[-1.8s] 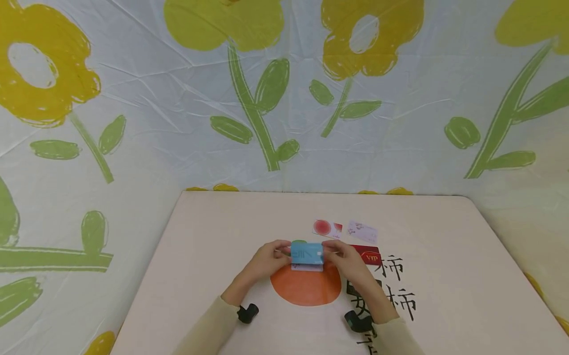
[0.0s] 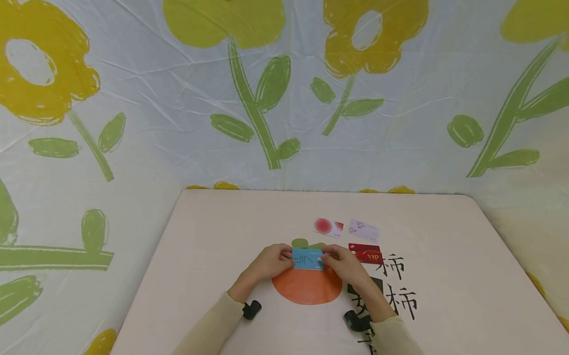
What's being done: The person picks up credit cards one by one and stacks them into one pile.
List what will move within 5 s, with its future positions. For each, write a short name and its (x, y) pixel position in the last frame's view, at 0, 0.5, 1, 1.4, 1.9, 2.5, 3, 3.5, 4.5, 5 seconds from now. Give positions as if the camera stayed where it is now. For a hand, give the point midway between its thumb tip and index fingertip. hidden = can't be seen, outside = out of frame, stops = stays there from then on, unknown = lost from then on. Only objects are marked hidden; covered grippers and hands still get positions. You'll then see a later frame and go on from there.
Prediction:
white card with red circles: (329, 228) (329, 228) (329, 228) (329, 228) (329, 228) (330, 227) (330, 227) (330, 226) (323, 227) (319, 234)
left hand: (304, 257) (304, 258) (307, 242) (318, 228) (325, 223) (327, 224) (327, 223) (326, 222) (321, 224) (315, 232)
right hand: (332, 255) (332, 255) (337, 247) (347, 231) (350, 226) (351, 229) (351, 229) (352, 228) (348, 227) (343, 234)

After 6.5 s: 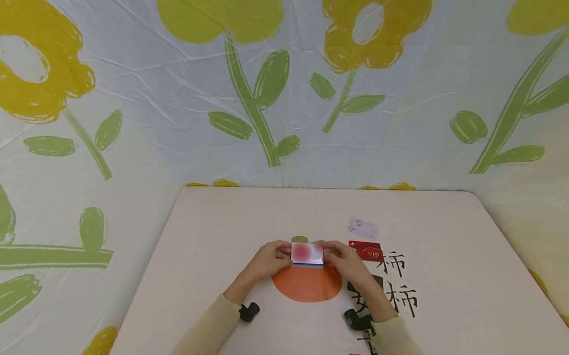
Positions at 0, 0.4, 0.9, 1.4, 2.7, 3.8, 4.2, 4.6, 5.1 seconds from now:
left hand: (302, 254) (302, 257) (303, 257) (303, 257) (330, 227) (360, 222) stops
right hand: (332, 250) (332, 251) (332, 252) (332, 252) (356, 234) (386, 229) stops

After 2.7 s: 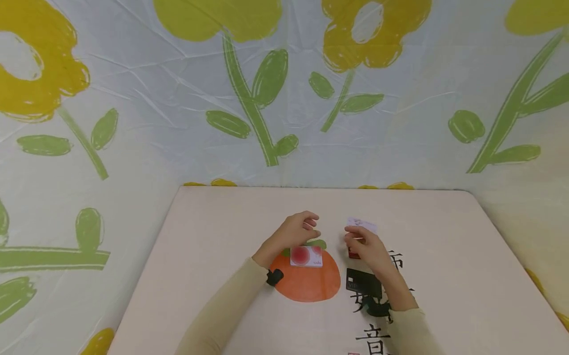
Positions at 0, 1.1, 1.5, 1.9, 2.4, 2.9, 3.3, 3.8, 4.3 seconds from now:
pale lavender floral card: (363, 226) (363, 226) (361, 228) (362, 226) (362, 226) (363, 225) (357, 225) (339, 223) (324, 225)
left hand: (329, 227) (358, 221) (358, 222) (359, 222) (357, 222) (357, 222) (351, 220) (335, 218) (318, 222)
right hand: (355, 234) (384, 228) (383, 231) (385, 229) (385, 228) (388, 225) (383, 224) (367, 223) (351, 225)

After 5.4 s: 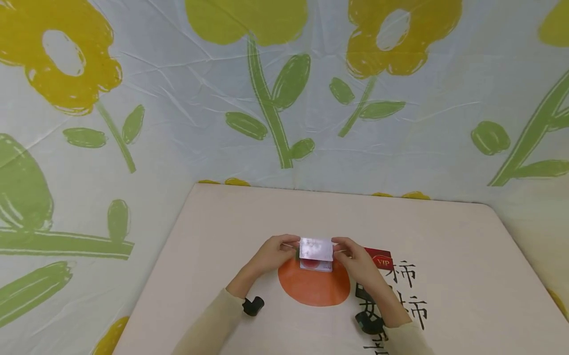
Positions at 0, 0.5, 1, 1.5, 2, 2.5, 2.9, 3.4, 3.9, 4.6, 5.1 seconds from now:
pale lavender floral card: (316, 248) (318, 257) (318, 259) stops
left hand: (307, 246) (308, 255) (310, 256) (311, 257) (310, 258) (310, 258) (310, 250) (331, 242) (364, 247) (374, 254) (373, 256)
right hand: (343, 246) (341, 254) (341, 256) (341, 256) (341, 257) (342, 257) (346, 253) (364, 249) (385, 249) (397, 255) (398, 259)

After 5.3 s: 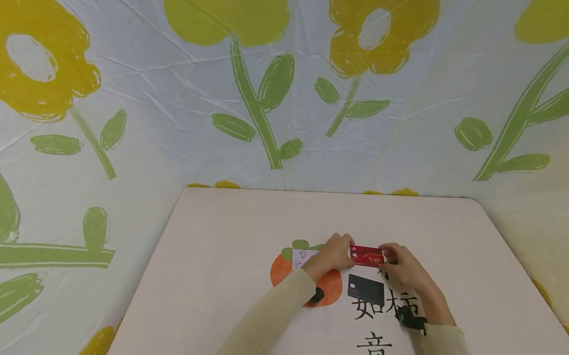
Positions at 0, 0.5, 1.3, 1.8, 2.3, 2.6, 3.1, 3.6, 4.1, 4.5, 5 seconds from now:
red VIP card: (367, 256) (367, 256) (368, 253) (367, 252) (353, 245) (337, 244) (313, 247) (306, 251) (305, 256) stops
left hand: (363, 255) (363, 254) (365, 252) (364, 250) (350, 242) (333, 240) (308, 244) (301, 248) (302, 252) stops
right hand: (388, 256) (390, 255) (390, 251) (391, 250) (380, 245) (364, 243) (339, 245) (332, 247) (331, 252) stops

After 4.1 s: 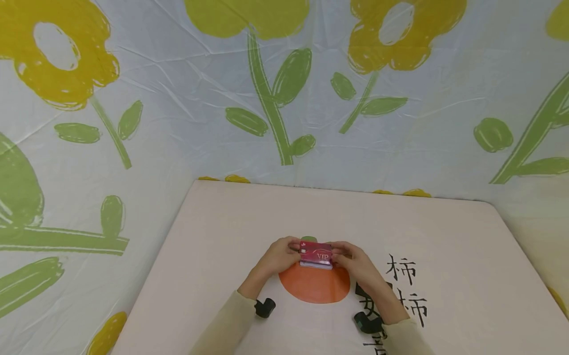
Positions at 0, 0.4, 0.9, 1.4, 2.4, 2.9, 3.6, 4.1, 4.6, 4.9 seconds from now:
black card: (363, 291) (363, 291) (363, 291) (363, 291) (363, 291) (363, 291) (363, 291) (363, 291) (384, 292) (386, 292)
left hand: (311, 249) (311, 252) (311, 253) (311, 254) (310, 253) (339, 259) (376, 279) (373, 283) stops
right hand: (341, 250) (341, 252) (341, 254) (340, 254) (342, 254) (362, 258) (393, 272) (396, 287) (395, 293) (395, 293)

